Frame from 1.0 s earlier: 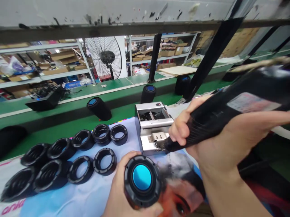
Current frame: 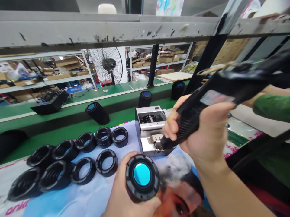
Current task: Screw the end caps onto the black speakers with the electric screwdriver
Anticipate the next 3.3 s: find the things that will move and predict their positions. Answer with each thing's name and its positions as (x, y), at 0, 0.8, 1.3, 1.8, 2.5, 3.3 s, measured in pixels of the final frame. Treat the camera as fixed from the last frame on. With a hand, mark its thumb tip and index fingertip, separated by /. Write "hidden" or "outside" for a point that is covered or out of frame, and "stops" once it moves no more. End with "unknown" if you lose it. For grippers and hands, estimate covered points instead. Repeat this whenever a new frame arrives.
black electric screwdriver: (211, 102) (212, 110) (244, 113) (220, 116) (203, 119) (218, 109)
left hand: (153, 193)/(138, 154) (157, 187)/(138, 154) (155, 195)/(138, 154) (154, 193)/(138, 154) (155, 191)/(138, 154) (154, 198)/(138, 156)
right hand: (228, 99)/(177, 109) (226, 108)/(179, 114) unknown

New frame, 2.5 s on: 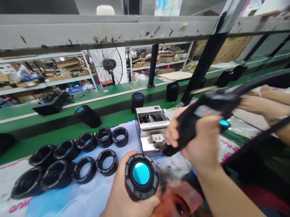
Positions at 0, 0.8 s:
black electric screwdriver: (199, 118) (214, 108)
left hand: (154, 190)/(137, 153) (153, 196)/(137, 155)
right hand: (213, 111)/(176, 121) (236, 104)/(182, 110)

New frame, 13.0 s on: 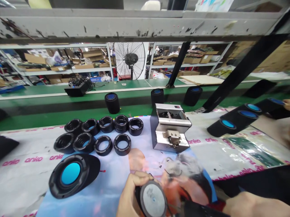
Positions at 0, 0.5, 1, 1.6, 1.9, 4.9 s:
black electric screwdriver: hidden hidden (247, 163) (223, 162) (217, 160) hidden
small round silver-topped speaker magnet: hidden (152, 195) (143, 188) (144, 187) (144, 187) (140, 186)

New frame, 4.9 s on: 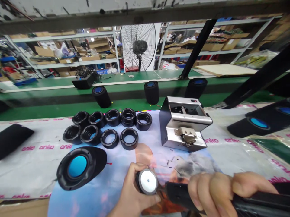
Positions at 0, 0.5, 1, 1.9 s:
black electric screwdriver: hidden hidden (227, 191) (233, 198)
small round silver-topped speaker magnet: (147, 181) (148, 185) (149, 187) (149, 189)
left hand: (158, 200)/(143, 173) (163, 205)/(146, 175) (163, 210)/(148, 178) outside/(148, 179)

